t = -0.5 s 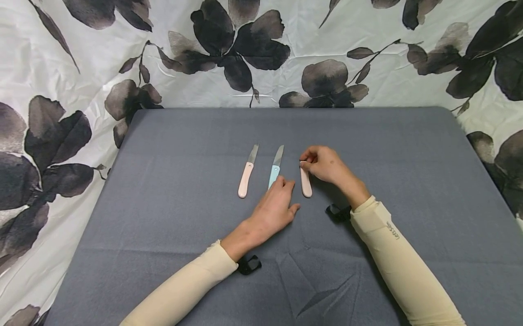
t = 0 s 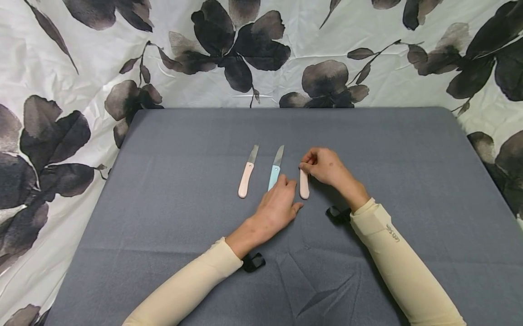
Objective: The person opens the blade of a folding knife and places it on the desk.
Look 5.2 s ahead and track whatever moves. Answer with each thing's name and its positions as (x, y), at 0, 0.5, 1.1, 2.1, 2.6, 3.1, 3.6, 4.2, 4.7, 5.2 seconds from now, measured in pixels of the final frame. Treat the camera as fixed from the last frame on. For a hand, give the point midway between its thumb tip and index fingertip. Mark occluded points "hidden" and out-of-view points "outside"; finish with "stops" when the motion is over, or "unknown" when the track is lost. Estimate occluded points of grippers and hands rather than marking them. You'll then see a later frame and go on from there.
pink folding knife: (304, 182) (302, 184) (299, 175) (295, 167) (292, 166) (289, 163) (288, 162) (286, 165) (287, 167) (288, 171)
left hand: (306, 195) (307, 194) (307, 182) (301, 171) (298, 170) (295, 167) (294, 166) (292, 169) (292, 171) (294, 175)
right hand: (308, 165) (308, 167) (304, 161) (304, 158) (306, 156) (304, 154) (304, 156) (307, 158) (309, 157) (315, 152)

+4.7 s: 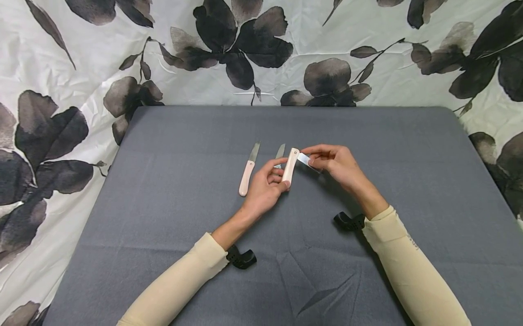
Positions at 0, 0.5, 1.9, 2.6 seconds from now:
pink folding knife: (289, 167) (290, 170) (301, 176) (299, 177)
left hand: (295, 171) (296, 175) (304, 185) (304, 184)
right hand: (312, 156) (317, 151) (317, 141) (317, 141)

